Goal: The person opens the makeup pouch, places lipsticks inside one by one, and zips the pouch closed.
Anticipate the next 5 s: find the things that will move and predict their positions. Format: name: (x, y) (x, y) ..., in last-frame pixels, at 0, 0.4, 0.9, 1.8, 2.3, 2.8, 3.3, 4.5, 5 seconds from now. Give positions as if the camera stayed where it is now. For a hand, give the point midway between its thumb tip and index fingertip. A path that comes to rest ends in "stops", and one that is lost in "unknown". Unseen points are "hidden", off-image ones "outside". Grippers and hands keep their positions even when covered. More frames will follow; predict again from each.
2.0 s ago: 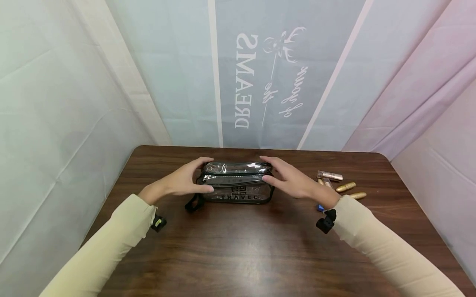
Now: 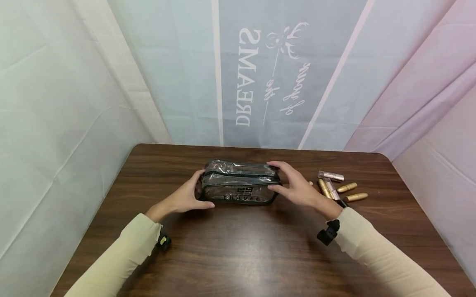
clear black-trimmed makeup pouch: (240, 183) (241, 179) (239, 178) (238, 175) (240, 172) (241, 171) (242, 174) stops
left hand: (213, 186) (212, 181) (212, 177) (221, 170) (226, 165) (228, 165) (230, 166) stops
right hand: (272, 175) (273, 173) (273, 177) (270, 185) (279, 177) (273, 153) (241, 151) (230, 163) (236, 154)

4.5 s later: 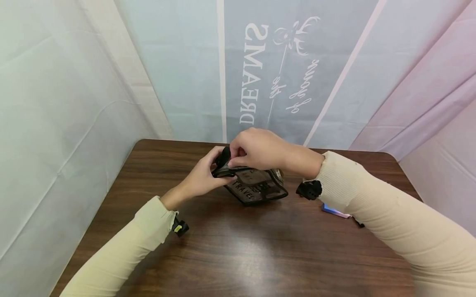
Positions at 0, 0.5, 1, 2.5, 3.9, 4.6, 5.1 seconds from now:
left hand: (237, 166) (238, 165) (238, 166) (233, 169) (228, 172) stops
right hand: (237, 166) (243, 157) (249, 154) (252, 150) (265, 154) (267, 159) (265, 160)

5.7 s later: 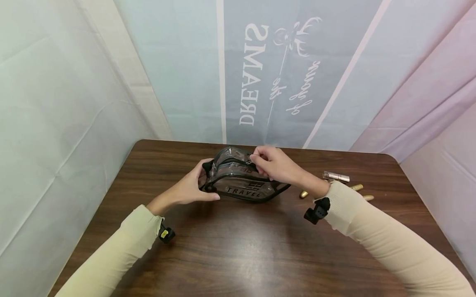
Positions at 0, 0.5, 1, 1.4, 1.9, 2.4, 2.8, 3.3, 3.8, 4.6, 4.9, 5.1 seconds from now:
clear black-trimmed makeup pouch: (242, 176) (242, 176) (241, 178) (246, 179) (248, 182) (248, 183) stops
left hand: (220, 178) (219, 174) (223, 170) (228, 172) (235, 175) stops
right hand: (257, 163) (255, 164) (248, 165) (245, 168) (240, 171) (239, 172) (242, 172) (247, 172) (258, 174) (273, 174) (281, 174) (286, 174)

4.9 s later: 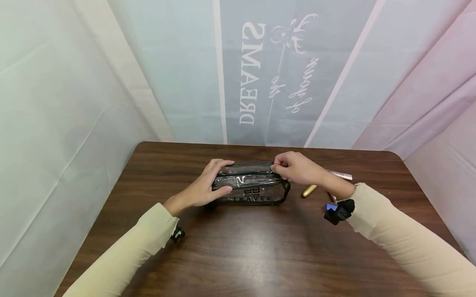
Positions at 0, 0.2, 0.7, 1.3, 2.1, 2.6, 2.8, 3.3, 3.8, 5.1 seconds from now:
right hand: (280, 172) (285, 172) (299, 174) (300, 176) (299, 183) (297, 186) (296, 186) (295, 186) (296, 186) (300, 187)

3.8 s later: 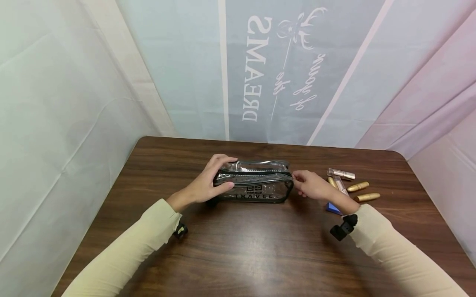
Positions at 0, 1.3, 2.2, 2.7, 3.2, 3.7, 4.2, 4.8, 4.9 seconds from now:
right hand: (299, 185) (304, 186) (315, 184) (328, 188) (341, 200) (351, 215) (353, 216) (350, 215) (348, 215)

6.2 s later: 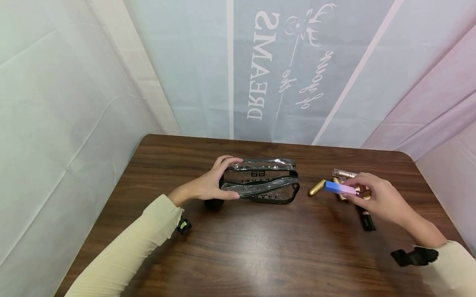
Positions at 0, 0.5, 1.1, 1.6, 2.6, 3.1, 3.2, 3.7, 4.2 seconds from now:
blue and pink gradient lipstick: (341, 189) (336, 176) (315, 169) (292, 169) (274, 170) (273, 169) (273, 169) (271, 181) (269, 193)
right hand: (351, 194) (346, 181) (323, 173) (301, 172) (280, 172) stops

